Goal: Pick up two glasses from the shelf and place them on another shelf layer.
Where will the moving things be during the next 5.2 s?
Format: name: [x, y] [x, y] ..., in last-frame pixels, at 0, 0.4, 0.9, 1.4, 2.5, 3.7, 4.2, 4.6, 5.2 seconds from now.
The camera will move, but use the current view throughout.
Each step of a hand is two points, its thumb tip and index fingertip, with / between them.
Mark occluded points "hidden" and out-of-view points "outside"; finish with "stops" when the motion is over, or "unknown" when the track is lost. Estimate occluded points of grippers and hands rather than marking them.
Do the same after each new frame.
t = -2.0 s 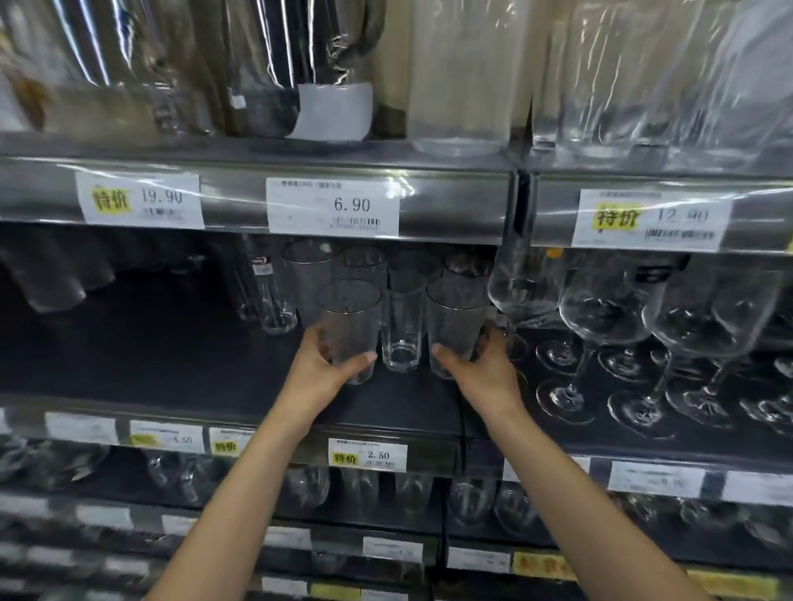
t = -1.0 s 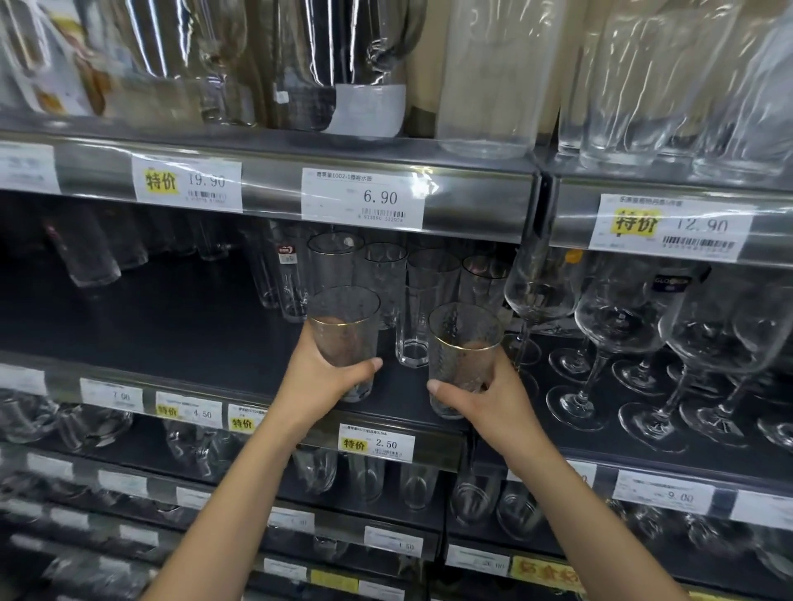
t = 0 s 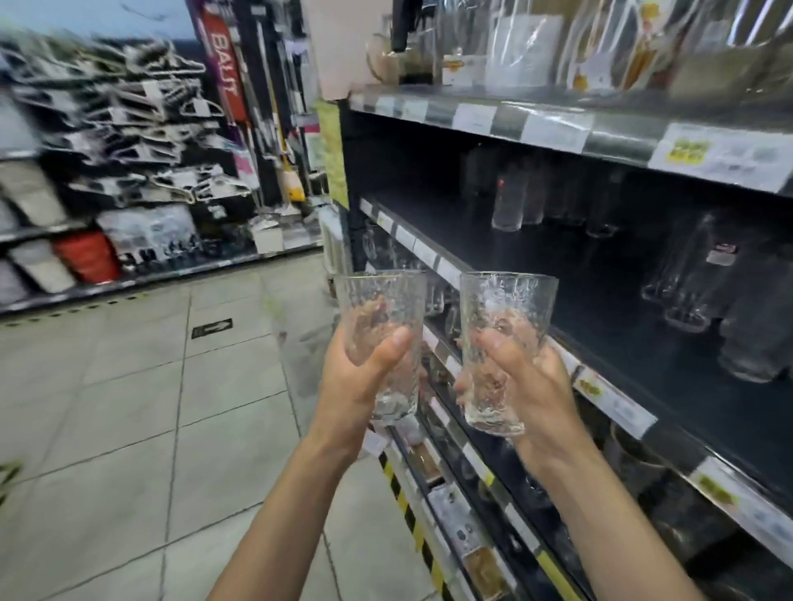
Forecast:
textured gold-rimmed tumbler: [383, 344] [271, 265] [296, 202] [353, 169] [411, 180] [434, 174] stops
textured gold-rimmed tumbler: [503, 352] [344, 252] [346, 201] [393, 173] [425, 184] [476, 176] [488, 173] [494, 171] [497, 170]
left hand: [414, 330]/[391, 312] [282, 245]/[284, 251] [297, 186]/[309, 196] [362, 163]/[369, 165] [415, 189]/[423, 176] [437, 181]/[439, 174] [441, 181]/[443, 174] stops
right hand: [479, 332]/[483, 314] [330, 245]/[348, 240] [336, 188]/[364, 202] [391, 168]/[408, 183] [425, 184]/[448, 186] [473, 188]/[491, 192] [484, 186]/[502, 190] [490, 185]/[507, 188] [493, 186]/[506, 189]

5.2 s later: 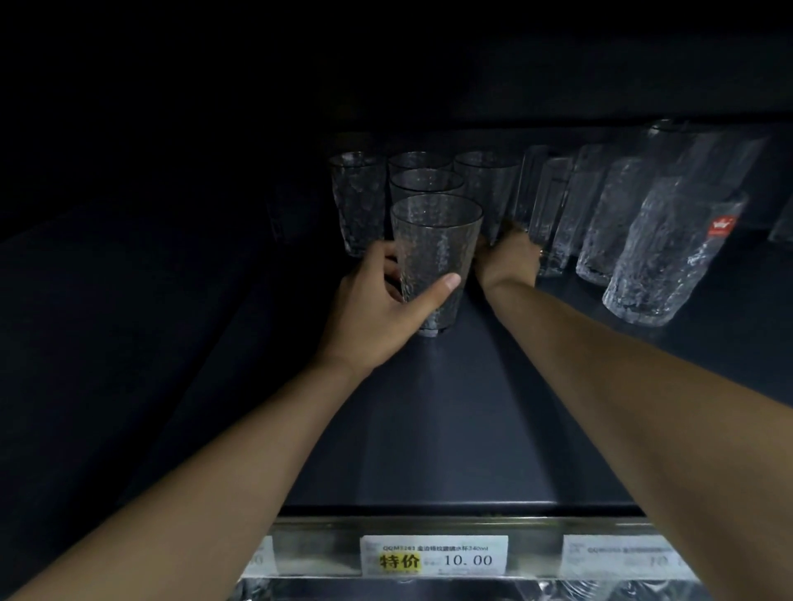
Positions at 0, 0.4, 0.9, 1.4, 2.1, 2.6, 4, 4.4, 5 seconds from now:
left hand: [456, 275]/[414, 252] [455, 276]/[414, 253] [457, 275]/[414, 251] [451, 283]/[406, 254] [533, 461]/[517, 406] unknown
right hand: [478, 232]/[491, 229] [484, 232]/[497, 243] [485, 236]/[496, 245] [507, 275]/[489, 285] outside unknown

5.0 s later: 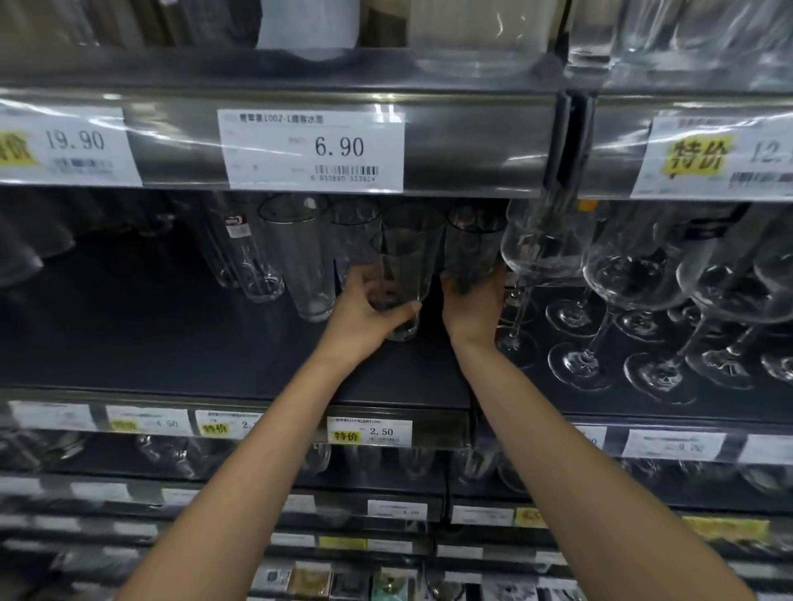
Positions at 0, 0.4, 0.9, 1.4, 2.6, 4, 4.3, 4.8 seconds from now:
clear faceted highball glass: [398, 288] [392, 288] [359, 316] [215, 385] outside outside outside outside
crinkle-patterned glass tumbler: [472, 252] [468, 265] [447, 299] [362, 352] outside outside outside outside
left hand: [416, 308]/[385, 274] [409, 310]/[389, 279] [385, 330]/[352, 297] [253, 366]/[215, 346] outside outside outside outside
right hand: [445, 275]/[482, 260] [432, 290]/[467, 274] [416, 323]/[463, 292] [332, 353]/[338, 304] outside outside outside outside

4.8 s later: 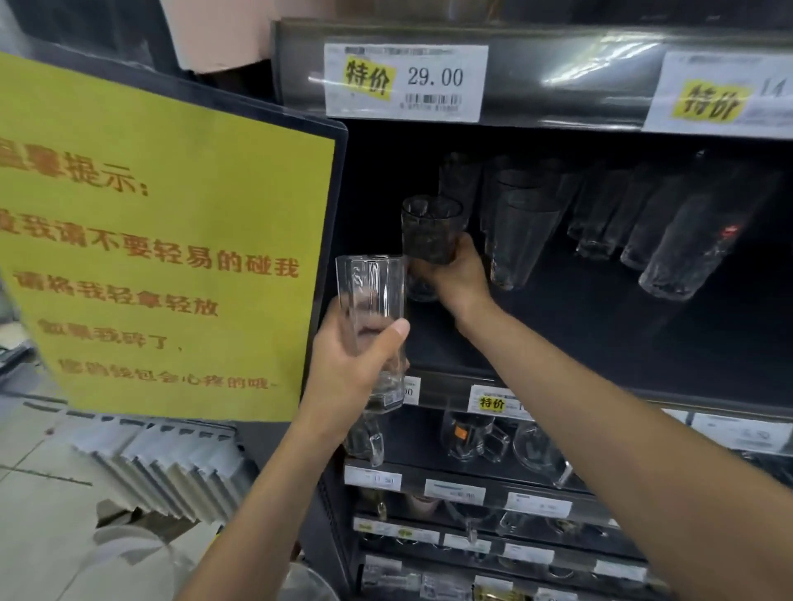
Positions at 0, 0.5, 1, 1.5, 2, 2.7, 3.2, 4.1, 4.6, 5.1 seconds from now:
clear faceted highball glass: [373, 332] [364, 300] [372, 294] [373, 288] [375, 290] [376, 299] [382, 307] [699, 333] [727, 300] [669, 269]
crinkle-patterned glass tumbler: [430, 245] [416, 212] [412, 194] stops
left hand: [402, 324]/[388, 301] [387, 297]/[370, 273] [398, 303]/[375, 270] [400, 310]/[378, 271] [400, 312]/[379, 273] [405, 313]/[381, 278] [412, 306]/[387, 285] [700, 322]/[647, 291] [717, 294]/[666, 267] [664, 276]/[630, 246]
right hand: [401, 261]/[435, 238] [396, 243]/[431, 221] [423, 230]/[436, 210] [435, 223]/[439, 211] [433, 222]/[442, 206] [434, 224]/[434, 216] [405, 276]/[409, 267] outside [762, 354]/[738, 317] [761, 354]/[733, 319]

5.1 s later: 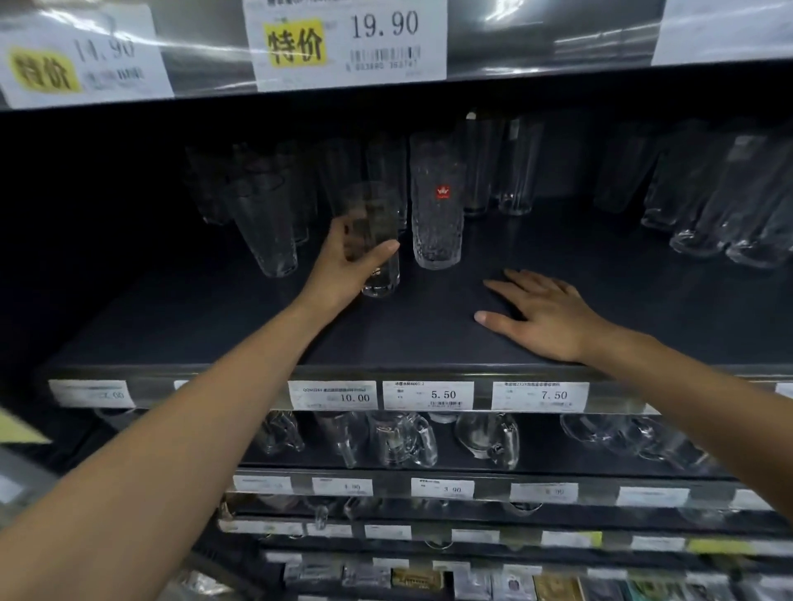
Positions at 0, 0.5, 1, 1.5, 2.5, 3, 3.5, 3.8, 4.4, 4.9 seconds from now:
clear faceted highball glass: [373, 239] [383, 220] [388, 213] [386, 211] stops
left hand: [390, 246]/[366, 220] [388, 229]/[370, 238] [385, 220]/[379, 229] [383, 218]/[377, 223] [385, 213]/[374, 227] [358, 272]/[368, 271] [519, 288]/[541, 278] outside outside outside
right hand: [478, 313]/[483, 280] [479, 314]/[482, 279] [478, 313]/[482, 278] [478, 313]/[483, 279] [477, 313]/[482, 277] [486, 308]/[490, 282] [743, 341]/[725, 311] outside outside outside

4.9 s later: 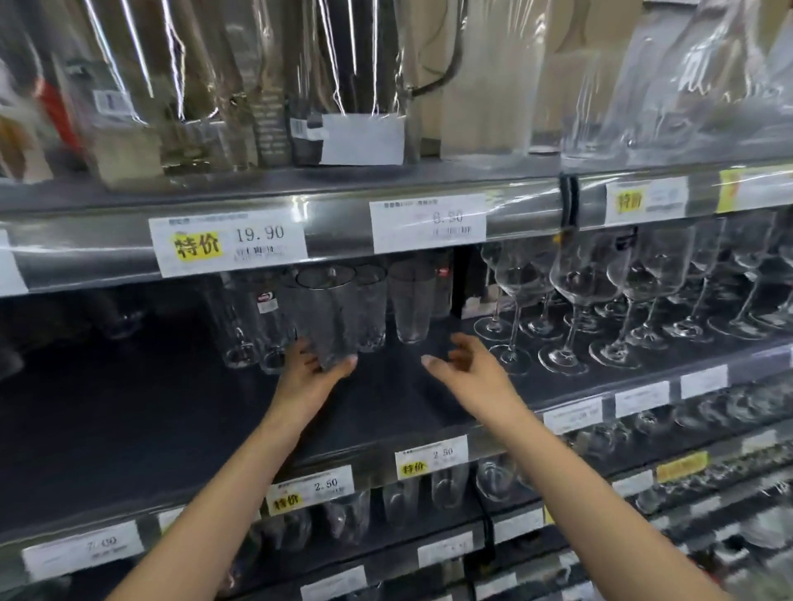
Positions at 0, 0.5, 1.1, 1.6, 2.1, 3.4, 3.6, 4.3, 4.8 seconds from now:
tall textured gold-rimmed glass: [328, 316] [329, 323] [323, 342] [195, 521] hidden hidden hidden outside outside
textured tapered glass tumbler: [413, 300] [415, 301] [428, 330] [425, 440] outside outside outside outside outside
left hand: [356, 354]/[320, 333] [362, 341]/[349, 332] [362, 358]/[330, 336] [273, 509]/[186, 467] unknown
right hand: [423, 356]/[446, 335] [396, 324]/[413, 301] [406, 359]/[419, 333] [388, 495]/[394, 407] unknown

